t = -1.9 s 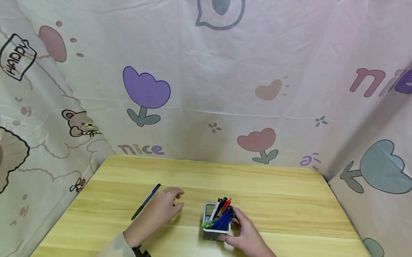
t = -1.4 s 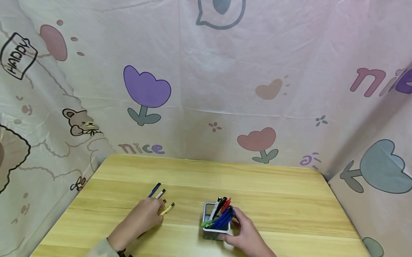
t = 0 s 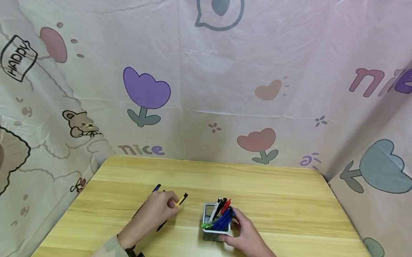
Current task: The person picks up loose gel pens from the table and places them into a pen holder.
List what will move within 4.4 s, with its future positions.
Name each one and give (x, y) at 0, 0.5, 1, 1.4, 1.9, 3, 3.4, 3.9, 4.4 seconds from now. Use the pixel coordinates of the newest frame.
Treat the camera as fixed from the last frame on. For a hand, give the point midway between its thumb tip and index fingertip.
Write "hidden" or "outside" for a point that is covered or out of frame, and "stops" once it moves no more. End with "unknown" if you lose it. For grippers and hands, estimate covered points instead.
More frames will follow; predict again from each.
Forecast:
yellow gel pen with black grip: (173, 211) (196, 196) (208, 195) (210, 202) (210, 203) (213, 207) stops
yellow gel pen with black grip: (145, 217) (145, 217) (145, 217) (145, 217) (145, 217) (145, 217) (145, 217) (159, 206) (158, 206)
left hand: (173, 208) (192, 194) (202, 194) (206, 203) (207, 207) (170, 199) (157, 205) (152, 211) (151, 213)

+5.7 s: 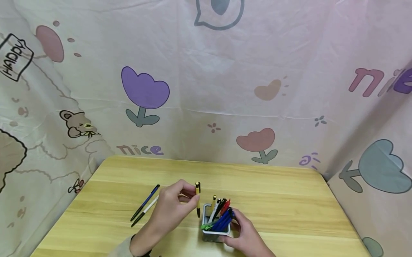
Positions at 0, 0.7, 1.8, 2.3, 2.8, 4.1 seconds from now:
yellow gel pen with black grip: (198, 200) (208, 204) (209, 208) stops
white gel pen with black grip: (147, 208) (147, 208) (147, 208) (147, 208) (159, 196) (165, 203)
left hand: (193, 198) (203, 203) (193, 199) (162, 197) (150, 206) (163, 201)

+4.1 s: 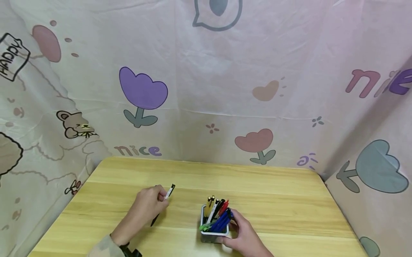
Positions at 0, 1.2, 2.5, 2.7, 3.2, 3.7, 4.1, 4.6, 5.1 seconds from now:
white gel pen with black grip: (164, 203) (202, 202) (210, 212) stops
blue gel pen with black grip: (147, 197) (147, 197) (147, 197) (147, 197) (147, 197) (148, 194) (150, 195) (160, 196) (178, 198)
left hand: (161, 202) (197, 202) (184, 197) (173, 193) (153, 193) (143, 199) (144, 201) (159, 194) (176, 200)

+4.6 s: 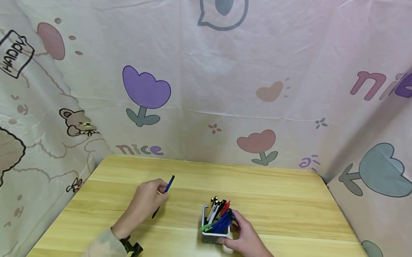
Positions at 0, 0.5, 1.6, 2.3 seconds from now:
blue gel pen with black grip: (164, 196) (182, 199) (206, 207) (209, 210)
left hand: (161, 194) (178, 200) (204, 207) (204, 206)

